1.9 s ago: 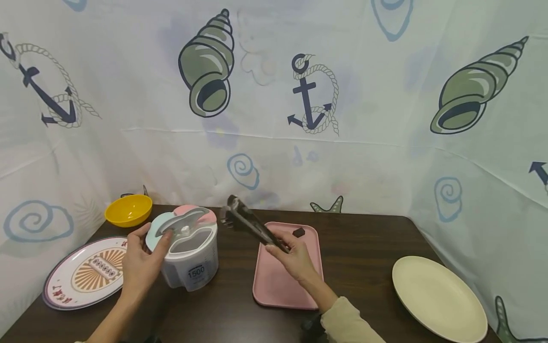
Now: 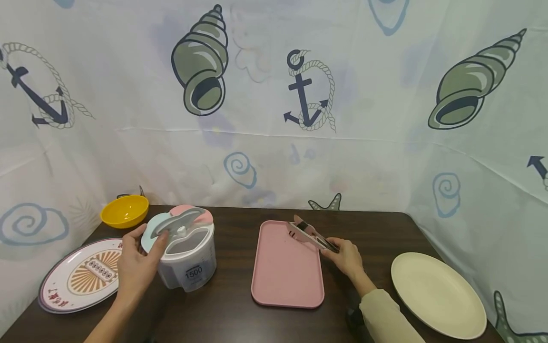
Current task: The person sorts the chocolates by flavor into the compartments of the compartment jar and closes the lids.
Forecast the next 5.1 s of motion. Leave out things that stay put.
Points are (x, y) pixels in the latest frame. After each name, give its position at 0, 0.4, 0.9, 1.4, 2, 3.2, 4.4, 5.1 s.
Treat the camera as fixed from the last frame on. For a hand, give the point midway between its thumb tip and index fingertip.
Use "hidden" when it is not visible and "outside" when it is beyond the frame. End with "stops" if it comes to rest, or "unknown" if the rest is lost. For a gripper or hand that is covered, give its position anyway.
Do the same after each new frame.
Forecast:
metal tongs: (315, 237) (315, 237) (315, 236) (308, 222) (235, 229) (255, 217) hidden (344, 247)
right hand: (317, 245) (316, 245) (318, 245) (309, 233) (247, 241) (261, 230) unknown

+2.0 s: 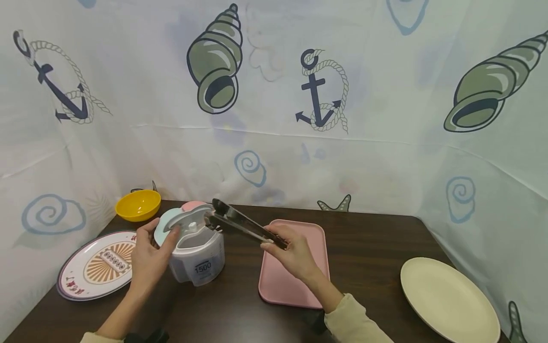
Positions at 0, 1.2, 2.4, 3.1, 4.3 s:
metal tongs: (246, 226) (265, 215) hidden (354, 249) (354, 249)
left hand: (161, 224) (161, 225) (161, 225) (157, 224) (163, 235)
right hand: (257, 238) (270, 229) unknown

